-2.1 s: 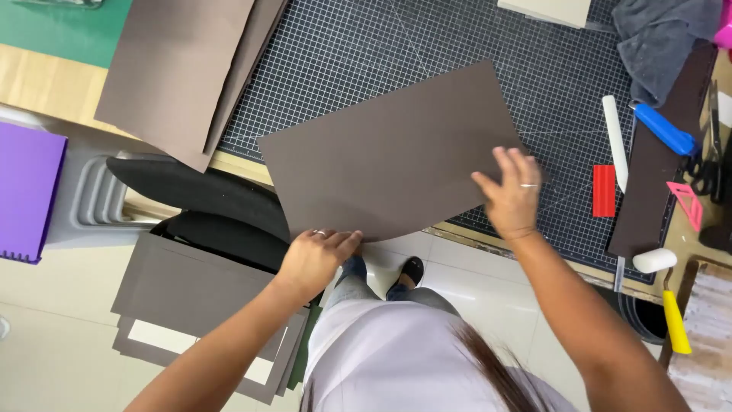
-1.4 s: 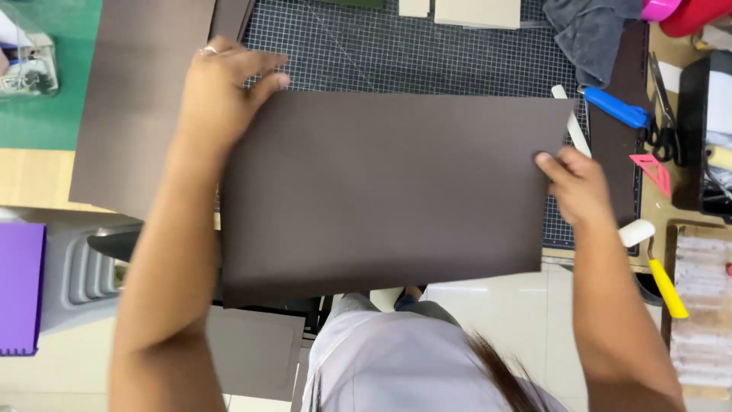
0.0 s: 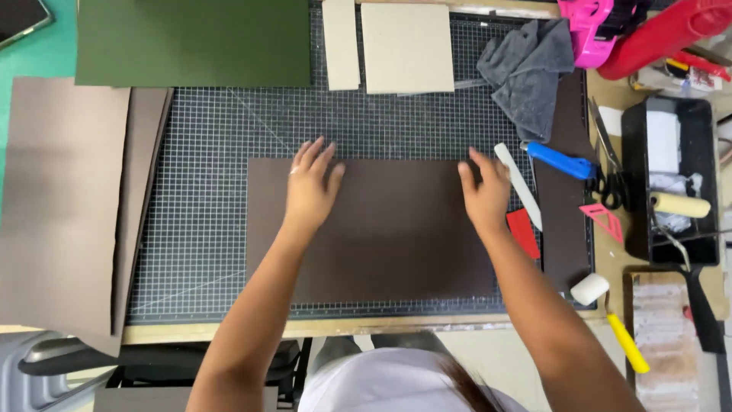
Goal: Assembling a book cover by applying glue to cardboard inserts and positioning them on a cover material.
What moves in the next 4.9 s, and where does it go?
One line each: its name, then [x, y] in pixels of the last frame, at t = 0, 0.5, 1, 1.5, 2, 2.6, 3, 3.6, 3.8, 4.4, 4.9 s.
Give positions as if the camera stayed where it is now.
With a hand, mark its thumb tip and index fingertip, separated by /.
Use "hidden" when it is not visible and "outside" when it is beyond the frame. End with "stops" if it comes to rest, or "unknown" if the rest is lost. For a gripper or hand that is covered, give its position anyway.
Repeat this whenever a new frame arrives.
square cardboard panel: [407, 48] [404, 56] [409, 61] [384, 208] [316, 239] [313, 230] [313, 230] [313, 230] [313, 230] [315, 235] [320, 232]
square cardboard panel: hidden hidden hidden [374, 265] [437, 235] [437, 238] [438, 235] stops
narrow cardboard spine strip: [341, 44] [341, 44] [341, 44] [341, 44] [341, 44] [339, 41] [336, 42] [371, 212] [381, 228] stops
left hand: [341, 167]/[332, 146] [368, 89]/[369, 87] [375, 95]/[363, 86] [337, 244]/[328, 236] [277, 262]/[263, 252] [361, 72]/[340, 66] [338, 76]/[324, 55] [370, 246]/[352, 214] [380, 264]/[365, 232] [303, 253]/[277, 225] [310, 249]/[287, 223]
right hand: [459, 164]/[470, 149] [442, 94]/[444, 89] [452, 93]/[456, 90] [432, 247]/[434, 239] [472, 270]/[482, 267] [473, 270]/[479, 267] [474, 270]/[479, 266] [475, 270]/[483, 258] stops

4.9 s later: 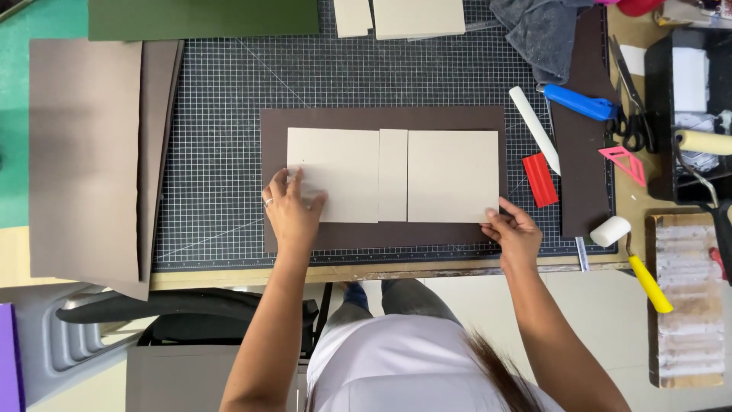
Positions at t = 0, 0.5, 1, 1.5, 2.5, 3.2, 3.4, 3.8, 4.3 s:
glue roller with black handle: [708, 187] [708, 187] [708, 187] [708, 187] [715, 192] [724, 118] outside outside outside
left hand: [323, 199]/[299, 173] [336, 229]/[309, 176] [335, 226]/[307, 180] [334, 228]/[311, 186] [642, 218]/[669, 203] [649, 200]/[650, 204] [652, 200]/[653, 203] [648, 201]/[652, 203] [648, 205]/[654, 203]
right hand: [489, 212]/[500, 199] [487, 207]/[497, 194] [488, 208]/[499, 193] [488, 210]/[499, 197] [715, 243]/[727, 215] outside outside outside outside

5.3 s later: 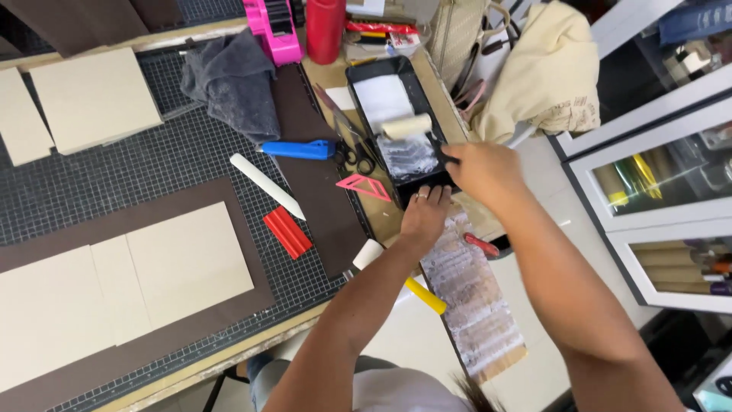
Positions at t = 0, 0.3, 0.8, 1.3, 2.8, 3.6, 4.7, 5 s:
glue roller with black handle: [426, 141] [427, 142] [429, 159] [345, 173] [247, 235] [218, 233] [172, 245] [103, 273]
left hand: [440, 211]/[447, 188] [444, 217]/[448, 187] [450, 202]/[453, 182] [187, 294]/[158, 274] [168, 324]/[147, 305] [169, 313]/[153, 315] [165, 312]/[159, 313] [168, 311]/[161, 311]
right hand: [451, 163]/[444, 159] [452, 157]/[445, 150] [459, 176]/[454, 160] [408, 205]/[394, 175] [316, 212]/[289, 209] [282, 208]/[259, 205] [238, 216]/[216, 217] [182, 239]/[156, 242]

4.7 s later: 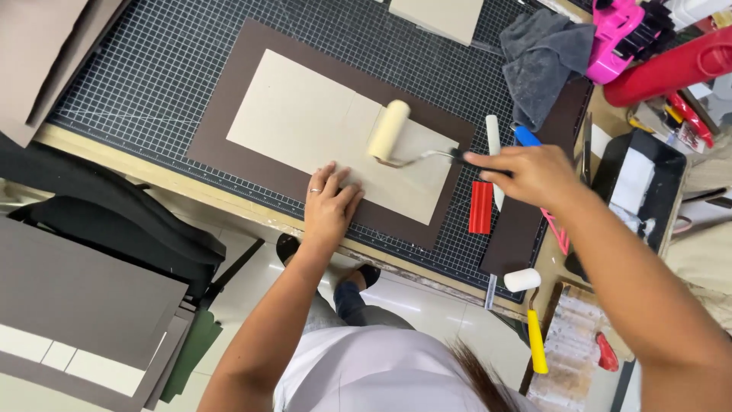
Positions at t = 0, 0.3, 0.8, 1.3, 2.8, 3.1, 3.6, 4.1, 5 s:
glue roller with black handle: [430, 153] [380, 133] [342, 115] [319, 107] [384, 133] [353, 118] [413, 148] [465, 174] [453, 204]
right hand: [484, 173]/[467, 159] [435, 153]/[415, 139] [394, 134]/[378, 119] [372, 124]/[356, 110] [440, 153]/[424, 137] [408, 140]/[389, 120] [469, 170]/[451, 153] [522, 198]/[505, 178] [509, 230]/[490, 216]

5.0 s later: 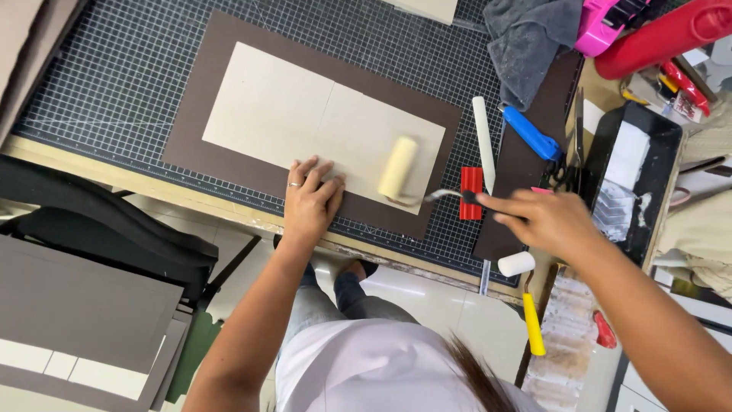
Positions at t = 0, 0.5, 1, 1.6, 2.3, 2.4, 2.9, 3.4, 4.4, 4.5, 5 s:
glue roller with black handle: [441, 192] [451, 196] [384, 167] [297, 130] [294, 131] [288, 128] [248, 118] [384, 171] [458, 213] [455, 218] [462, 214]
left hand: [345, 184]/[342, 181] [343, 182]/[341, 180] [340, 185]/[333, 184] [336, 193]/[334, 182] [334, 195]/[332, 186] [336, 195]/[334, 187] [334, 195]/[332, 189] [261, 162]/[257, 151] [313, 79]/[312, 52] [402, 104]/[416, 99] [463, 131]/[473, 125]
right hand: [500, 215]/[480, 202] [510, 220]/[490, 204] [440, 187]/[423, 173] [352, 149]/[339, 136] [353, 142]/[336, 126] [345, 140]/[329, 124] [310, 132]/[291, 118] [442, 194]/[427, 177] [517, 244]/[495, 222] [514, 247]/[492, 226] [515, 251]/[496, 234]

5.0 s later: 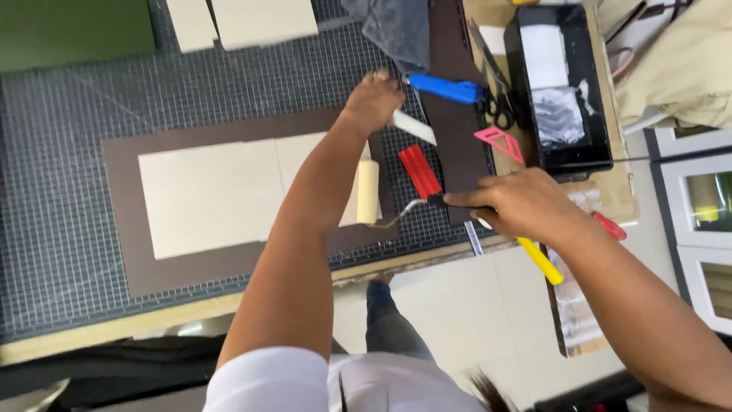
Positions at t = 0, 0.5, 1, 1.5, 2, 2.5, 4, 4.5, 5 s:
glue roller with black handle: [413, 204] [411, 206] [411, 215] [423, 236] [454, 248] [441, 263] [361, 239] [350, 196] [346, 184]
white bone folder: [406, 121] [297, 121] [294, 131] [296, 133] [371, 173] [366, 163] [291, 125] [286, 121] [268, 115]
left hand: [388, 116]/[395, 106] [265, 123]/[294, 112] [262, 134]/[292, 123] [263, 131]/[290, 119] [360, 163]/[366, 167] [354, 148]/[362, 153] [279, 117]/[293, 116] [267, 113]/[280, 118] [248, 110]/[260, 114]
right hand: [475, 213]/[453, 205] [470, 216]/[444, 202] [469, 238]/[447, 218] [448, 302]/[454, 272] [458, 336]/[477, 309] [444, 340]/[461, 313] [378, 296]/[384, 267] [365, 248]/[371, 221] [360, 235]/[366, 207]

